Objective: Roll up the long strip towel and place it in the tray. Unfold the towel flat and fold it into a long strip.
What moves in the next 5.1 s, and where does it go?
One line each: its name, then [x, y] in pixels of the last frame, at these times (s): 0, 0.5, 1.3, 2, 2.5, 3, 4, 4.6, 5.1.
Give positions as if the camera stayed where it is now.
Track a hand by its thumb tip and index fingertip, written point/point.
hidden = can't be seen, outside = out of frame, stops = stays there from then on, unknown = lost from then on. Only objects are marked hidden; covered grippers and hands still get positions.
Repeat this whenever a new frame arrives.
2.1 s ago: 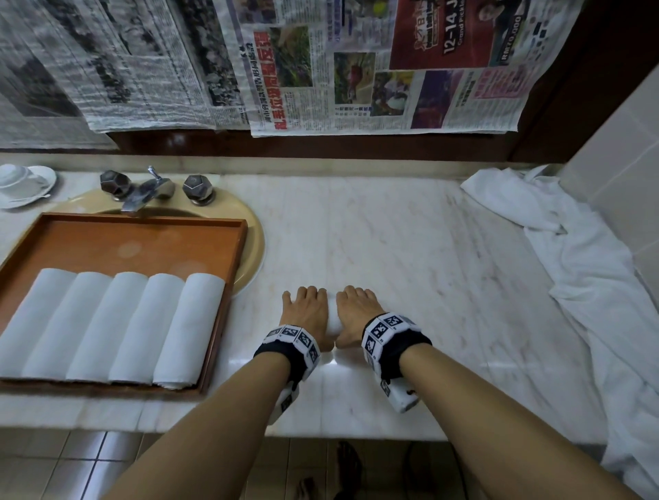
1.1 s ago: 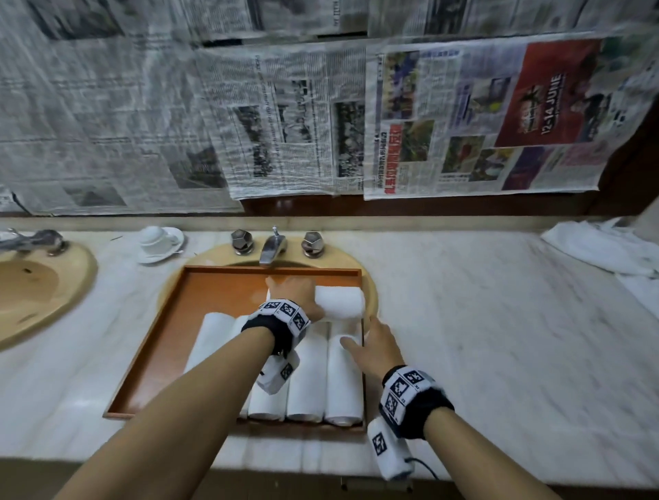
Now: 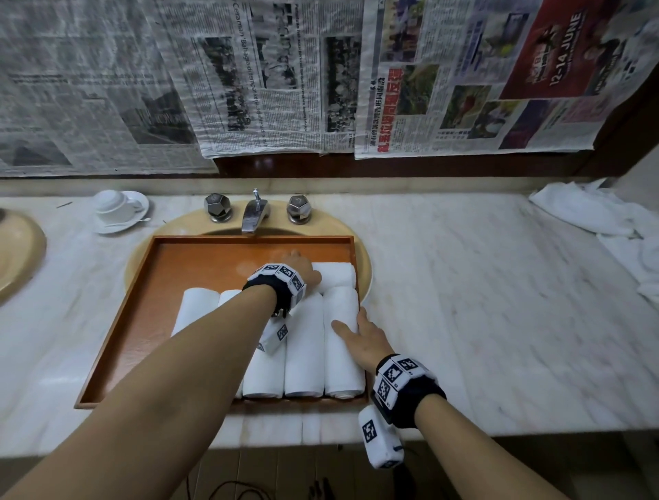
white towel with small label: [613, 219] [613, 219] [613, 219] outside outside outside outside outside [503, 305]
left hand: [310, 274]/[301, 271] [319, 272]/[309, 265] [550, 250]/[540, 254] outside outside outside unknown
right hand: [332, 317]/[355, 307] [334, 319]/[361, 306] [571, 275]/[564, 266] outside outside outside unknown

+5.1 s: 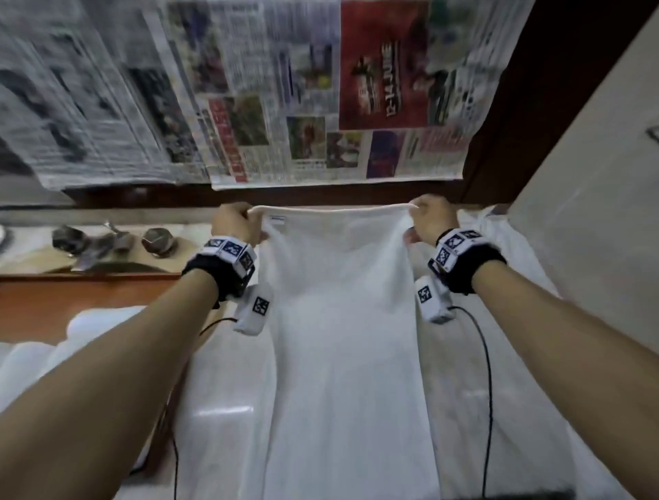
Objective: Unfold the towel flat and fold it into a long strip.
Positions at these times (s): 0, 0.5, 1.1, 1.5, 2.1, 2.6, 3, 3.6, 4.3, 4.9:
white towel with small label: [345, 350] [346, 359] [335, 355] [332, 375] [329, 391] [327, 400] [327, 385] [333, 356] [336, 338] [339, 318]
left hand: [260, 215]/[261, 223] [317, 317]/[304, 295] [337, 377]/[323, 351] [332, 412]/[316, 380] [315, 457]/[307, 416] [275, 468]/[264, 417] [266, 423]/[246, 394] [335, 362]/[327, 337] [294, 304]/[284, 283] [308, 271]/[302, 253]
right hand: [404, 221]/[406, 218] [367, 317]/[374, 292] [342, 392]/[349, 356] [338, 425]/[345, 385] [337, 448]/[342, 402] [319, 448]/[324, 405] [388, 422]/[407, 390] [343, 369]/[346, 337] [365, 312]/[374, 289] [361, 276]/[363, 257]

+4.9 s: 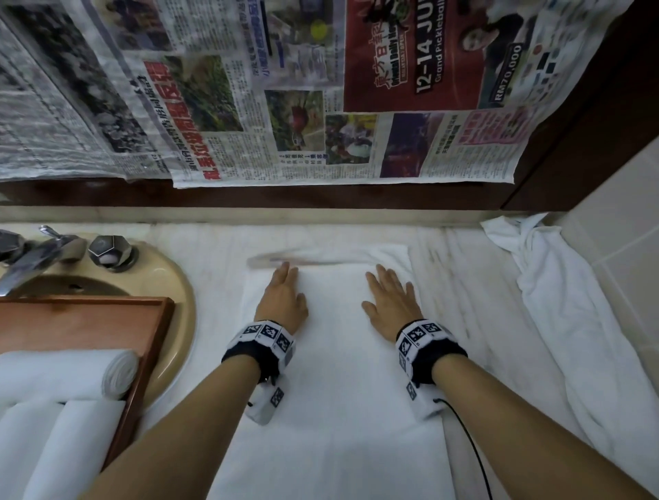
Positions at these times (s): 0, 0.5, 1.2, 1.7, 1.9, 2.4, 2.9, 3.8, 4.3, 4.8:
white towel with small label: [335, 376] [333, 356] [332, 355] [329, 403] [329, 411] [328, 417] [326, 415] [334, 361] [331, 397] [328, 404]
left hand: [300, 294]/[294, 268] [297, 273]/[290, 252] [284, 287]/[274, 263] [257, 356]/[243, 328] [311, 436]/[313, 393] [261, 489]/[260, 433] [295, 434]/[289, 391] [310, 292]/[307, 268] [289, 294]/[275, 270] [296, 419]/[277, 381]
right hand: [366, 302]/[370, 274] [370, 282]/[382, 255] [387, 285]/[402, 262] [398, 373]/[421, 342] [352, 452]/[357, 400] [380, 480]/[395, 432] [348, 444]/[362, 398] [347, 290]/[350, 264] [367, 297]/[383, 270] [353, 445]/[368, 394]

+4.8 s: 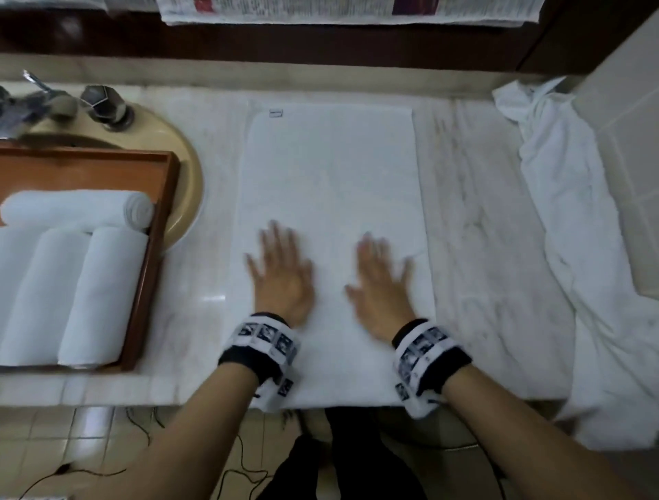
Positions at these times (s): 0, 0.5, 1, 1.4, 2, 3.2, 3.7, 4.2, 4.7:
white towel with small label: [332, 247] [328, 257] [332, 242] [332, 238] [327, 235] [288, 226] stops
left hand: [303, 257]/[284, 229] [305, 271]/[297, 242] [306, 180]/[299, 158] [276, 161]/[260, 142] [305, 144]/[295, 142] [250, 170]/[244, 194] [238, 163]/[239, 173] [239, 167]/[242, 180] [242, 166]/[244, 183]
right hand: [353, 279]/[367, 242] [343, 284]/[353, 250] [346, 179]/[352, 155] [404, 124]/[403, 109] [357, 88]/[353, 84] [271, 96]/[270, 99] [276, 102]/[277, 103] [268, 126]/[259, 101] [277, 139]/[278, 113]

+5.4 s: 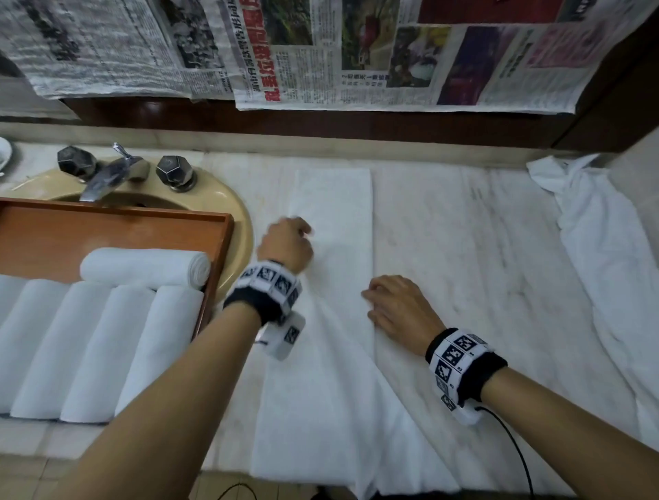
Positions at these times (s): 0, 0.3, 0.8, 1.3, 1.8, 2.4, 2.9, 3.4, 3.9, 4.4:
left hand: [304, 239]/[307, 239] [343, 349]/[360, 345] [340, 401]/[355, 403] [310, 437]/[322, 432] [292, 467]/[308, 473] [277, 468]/[270, 457] [266, 454]/[261, 460] [259, 456]/[259, 462] [262, 443]/[259, 452] [262, 422]/[261, 430]
right hand: [371, 313]/[363, 298] [362, 334]/[362, 299] [357, 364]/[361, 319] [353, 409]/[364, 330] [359, 404]/[368, 348] [359, 404]/[368, 349] [335, 398]/[324, 356] [273, 390]/[265, 395] [274, 371]/[269, 375] [275, 350]/[270, 355]

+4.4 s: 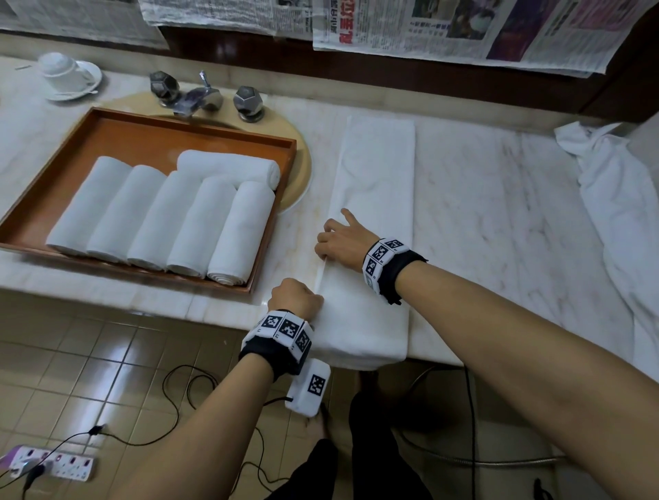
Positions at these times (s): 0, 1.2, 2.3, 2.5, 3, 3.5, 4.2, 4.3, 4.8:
white towel with small label: [373, 229] [370, 241] [381, 230] [383, 227] [383, 237] [383, 237] [383, 237] [384, 242] [382, 247]
left hand: [320, 299]/[318, 306] [367, 212]/[345, 192] [379, 184]/[377, 161] [382, 167]/[379, 146] [371, 195]/[367, 173] [353, 237]/[345, 213] [335, 255]/[324, 230] [375, 243]/[367, 218] [393, 203]/[389, 180]
right hand: [334, 245]/[326, 252] [393, 227]/[396, 203] [412, 189]/[423, 168] [415, 170]/[423, 152] [427, 201]/[436, 181] [429, 256]/[444, 233] [429, 274]/[449, 254] [409, 257]/[424, 233] [408, 222]/[419, 199]

